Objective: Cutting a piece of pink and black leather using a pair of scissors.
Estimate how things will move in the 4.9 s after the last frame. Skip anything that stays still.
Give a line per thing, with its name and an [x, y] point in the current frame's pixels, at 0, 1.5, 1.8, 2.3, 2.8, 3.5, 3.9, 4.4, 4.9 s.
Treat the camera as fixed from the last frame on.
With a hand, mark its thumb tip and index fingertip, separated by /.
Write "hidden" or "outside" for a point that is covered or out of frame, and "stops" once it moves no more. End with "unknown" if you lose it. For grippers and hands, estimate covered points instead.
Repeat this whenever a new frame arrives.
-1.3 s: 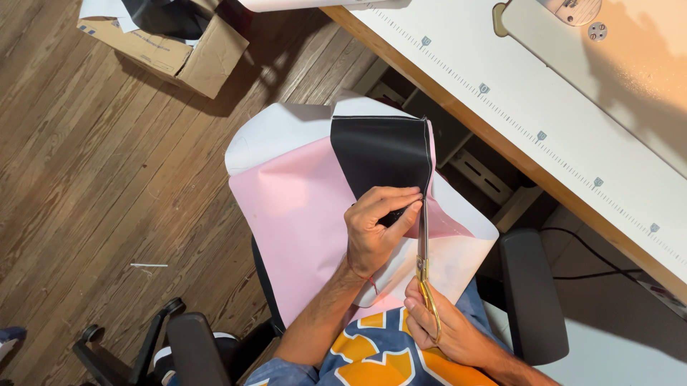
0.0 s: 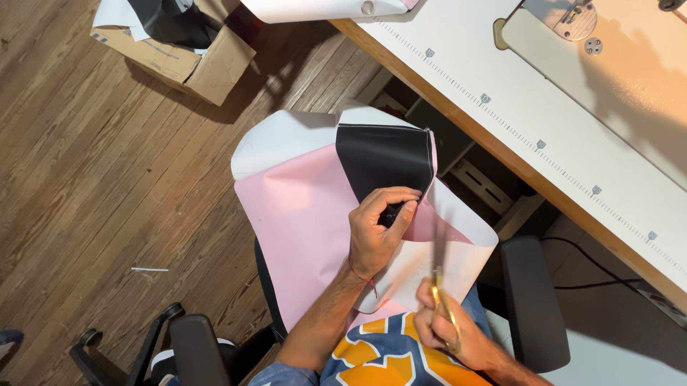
gold-handled scissors: [438, 279] [453, 272] [427, 265] [420, 257] [420, 254] [419, 254] [419, 252] [420, 250] [418, 245]
left hand: [415, 208]/[415, 200] [416, 193]/[415, 188] [416, 195]/[415, 188] [419, 198]/[419, 188] stops
right hand: [434, 320]/[429, 307] [437, 295]/[434, 290] [428, 286]/[415, 295] [419, 285]/[405, 291] [417, 282]/[401, 285] [411, 282]/[400, 289] [408, 284]/[401, 291] [406, 281]/[402, 282] [407, 277]/[404, 279]

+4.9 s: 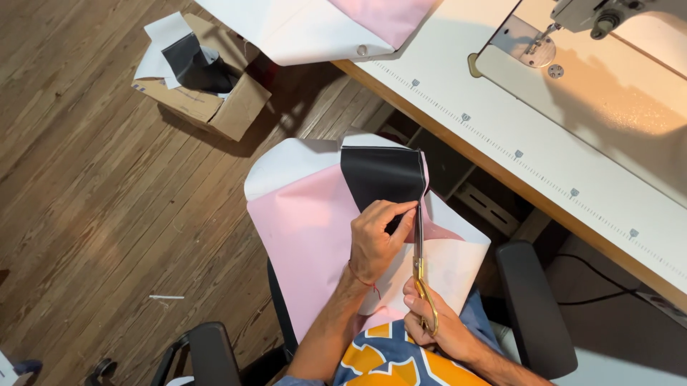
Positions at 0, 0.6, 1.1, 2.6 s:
right hand: [410, 298]/[407, 300] [410, 298]/[412, 302] [412, 292]/[409, 297] [422, 288]/[412, 300]

